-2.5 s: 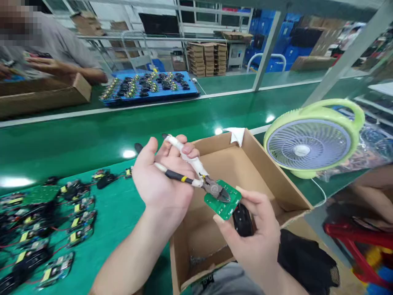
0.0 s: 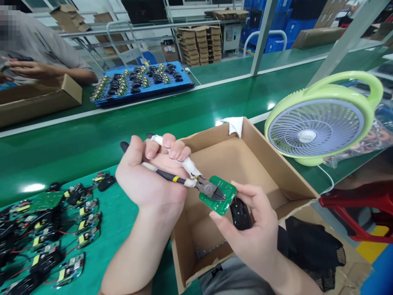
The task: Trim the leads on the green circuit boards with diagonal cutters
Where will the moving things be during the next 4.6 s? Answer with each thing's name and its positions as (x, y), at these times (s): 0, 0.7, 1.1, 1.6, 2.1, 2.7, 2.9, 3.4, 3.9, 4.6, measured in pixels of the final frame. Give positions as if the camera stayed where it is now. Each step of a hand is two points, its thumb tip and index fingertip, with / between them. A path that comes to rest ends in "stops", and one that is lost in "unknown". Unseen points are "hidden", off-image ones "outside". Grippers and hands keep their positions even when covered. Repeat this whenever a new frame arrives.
diagonal cutters with taped handles: (189, 177) (184, 171) (177, 171) (177, 175) (170, 172) (186, 173) (186, 173) (186, 173) (179, 175) (183, 174)
green circuit board with wired black cover: (218, 195) (217, 198) (217, 200) (217, 202) (218, 203) (214, 206) (214, 206) (213, 207) (206, 213) (209, 211)
left hand: (136, 137)/(146, 160) (117, 137)/(134, 153) (120, 135)/(132, 149) (117, 135)/(130, 152) (107, 137)/(117, 149) (133, 135)/(145, 151) (130, 134)/(146, 151) (136, 133)/(148, 152) (131, 133)/(135, 157) (137, 133)/(143, 156)
right hand: (214, 209)/(230, 186) (213, 210)/(228, 189) (214, 213)/(226, 192) (213, 213)/(226, 193) (214, 215)/(226, 194) (211, 215)/(226, 193) (211, 217)/(227, 193) (209, 220)/(227, 194) (201, 226)/(217, 199) (204, 224)/(222, 197)

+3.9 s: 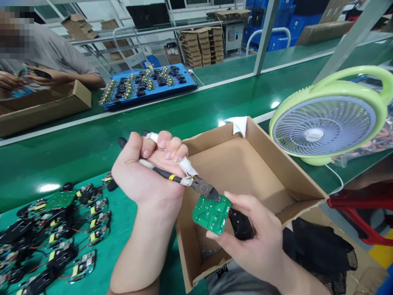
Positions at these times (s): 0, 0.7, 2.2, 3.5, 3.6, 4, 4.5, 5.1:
diagonal cutters with taped handles: (185, 175) (189, 174) (183, 177) (187, 176) (186, 176) (185, 176) (191, 179) (165, 165)
green circuit board with wired black cover: (212, 213) (215, 210) (211, 209) (218, 203) (218, 203) (217, 203) (216, 206) (228, 211)
left hand: (139, 134)/(142, 157) (144, 134)/(150, 156) (108, 130)/(128, 161) (118, 136)/(138, 159) (111, 140)/(136, 159) (107, 139)/(132, 159) (136, 137)/(145, 162) (86, 135)/(104, 154)
right hand: (207, 225)/(223, 199) (211, 224)/(228, 197) (206, 226)/(223, 195) (214, 216)/(229, 191) (213, 215)/(229, 190) (212, 214)/(228, 190) (212, 215)/(228, 193) (222, 225)/(232, 200)

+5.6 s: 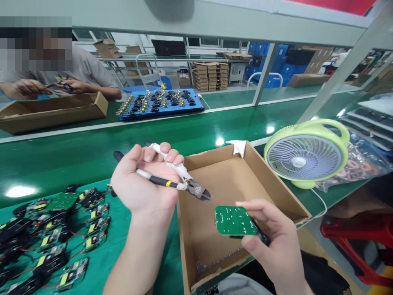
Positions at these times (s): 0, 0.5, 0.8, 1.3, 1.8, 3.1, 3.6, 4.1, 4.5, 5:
diagonal cutters with taped handles: (181, 181) (210, 206) (181, 189) (190, 192) (184, 195) outside hidden hidden hidden hidden
green circuit board with wired black cover: (234, 220) (261, 217) (254, 207) (239, 213) (224, 210) outside outside hidden hidden hidden
green circuit board with wired black cover: (72, 275) (72, 275) (72, 275) (72, 275) (72, 275) (72, 275) (72, 275) (72, 275) (76, 279) (83, 273)
left hand: (142, 144)/(143, 165) (239, 179)/(225, 206) (45, 139)/(107, 170) (124, 164)/(139, 175) (122, 168)/(138, 189) outside unknown
right hand: (231, 238)/(236, 210) (266, 239)/(271, 201) (264, 222)/(276, 192) (247, 226)/(257, 201) (229, 222)/(234, 201) outside unknown

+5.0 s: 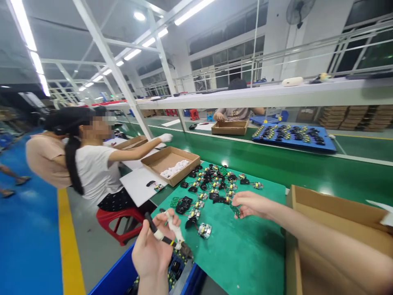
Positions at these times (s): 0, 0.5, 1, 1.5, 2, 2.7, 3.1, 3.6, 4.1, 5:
diagonal cutters with taped handles: (174, 239) (353, 213) (318, 215) (320, 219) (315, 216) (319, 213) (319, 214) (333, 221) (340, 223) (332, 220)
green circuit board with wired black cover: (236, 210) outside outside outside outside outside outside outside outside (385, 277)
left hand: (148, 219)/(163, 221) (340, 156)/(301, 190) (293, 164)/(295, 188) (282, 164)/(303, 183) (288, 169)/(298, 183) (290, 170)/(310, 180) (288, 168)/(311, 180) (296, 170)/(320, 188) (300, 170)/(326, 190) (306, 168)/(316, 189)
right hand: (225, 202)/(231, 206) outside outside outside/(382, 270) outside/(365, 262) outside/(380, 267) outside/(392, 268) outside/(375, 263) outside/(375, 263) outside/(366, 258)

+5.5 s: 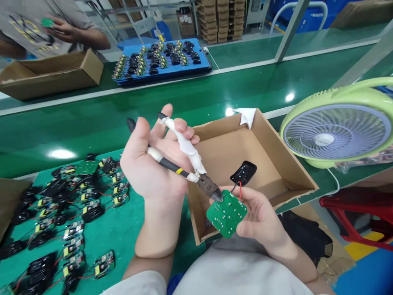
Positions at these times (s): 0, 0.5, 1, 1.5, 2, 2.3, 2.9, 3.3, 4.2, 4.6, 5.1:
diagonal cutters with taped handles: (193, 170) (191, 171) (189, 170) (196, 167) (192, 170) (189, 165) (197, 168) (198, 172) (202, 171) (208, 170) (204, 171)
green circuit board with wired black cover: (227, 214) (224, 213) (221, 210) (226, 208) (225, 207) (225, 210) (232, 206) (232, 210) (233, 217) (229, 214) (220, 216)
left hand: (137, 116)/(162, 117) (137, 117)/(162, 125) (131, 114)/(158, 120) (144, 117)/(168, 117) (126, 120)/(153, 126) (136, 127)/(156, 124) (128, 128)/(159, 144) (135, 129)/(159, 148) (140, 129)/(162, 149) (159, 126)/(176, 146) (167, 125)/(173, 149)
right hand: (236, 237)/(219, 192) (232, 234)/(216, 191) (227, 228)/(215, 190) (233, 227)/(221, 187) (233, 225)/(224, 186) (235, 229)/(225, 186) (241, 225)/(230, 183) (239, 226)/(228, 183) (249, 220)/(218, 196) (241, 226)/(217, 192) (234, 232)/(212, 201)

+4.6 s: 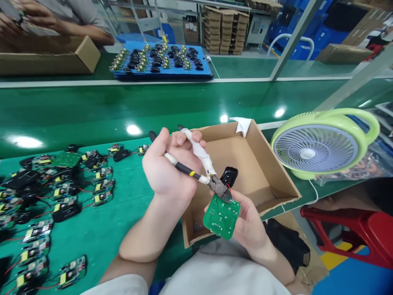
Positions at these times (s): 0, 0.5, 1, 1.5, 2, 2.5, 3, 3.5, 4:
diagonal cutters with taped handles: (205, 172) (201, 173) (202, 173) (205, 175) (207, 175) (202, 177) (201, 180) (199, 181) (198, 171)
green circuit board with wired black cover: (222, 216) (213, 218) (216, 216) (217, 211) (216, 210) (209, 215) (211, 218) (212, 243) (222, 211)
left hand: (162, 125)/(177, 146) (169, 125)/(173, 149) (158, 125)/(174, 145) (160, 127)/(178, 147) (167, 128)/(182, 149) (169, 126)/(175, 151) (155, 125)/(166, 156) (177, 123)/(176, 152) (156, 124)/(167, 144)
right hand: (233, 226)/(211, 194) (226, 232)/(205, 202) (228, 230)/(211, 203) (226, 224)/(211, 195) (226, 223)/(213, 197) (219, 229)/(204, 202) (224, 226)/(209, 211) (227, 239)/(192, 226) (231, 224)/(213, 191)

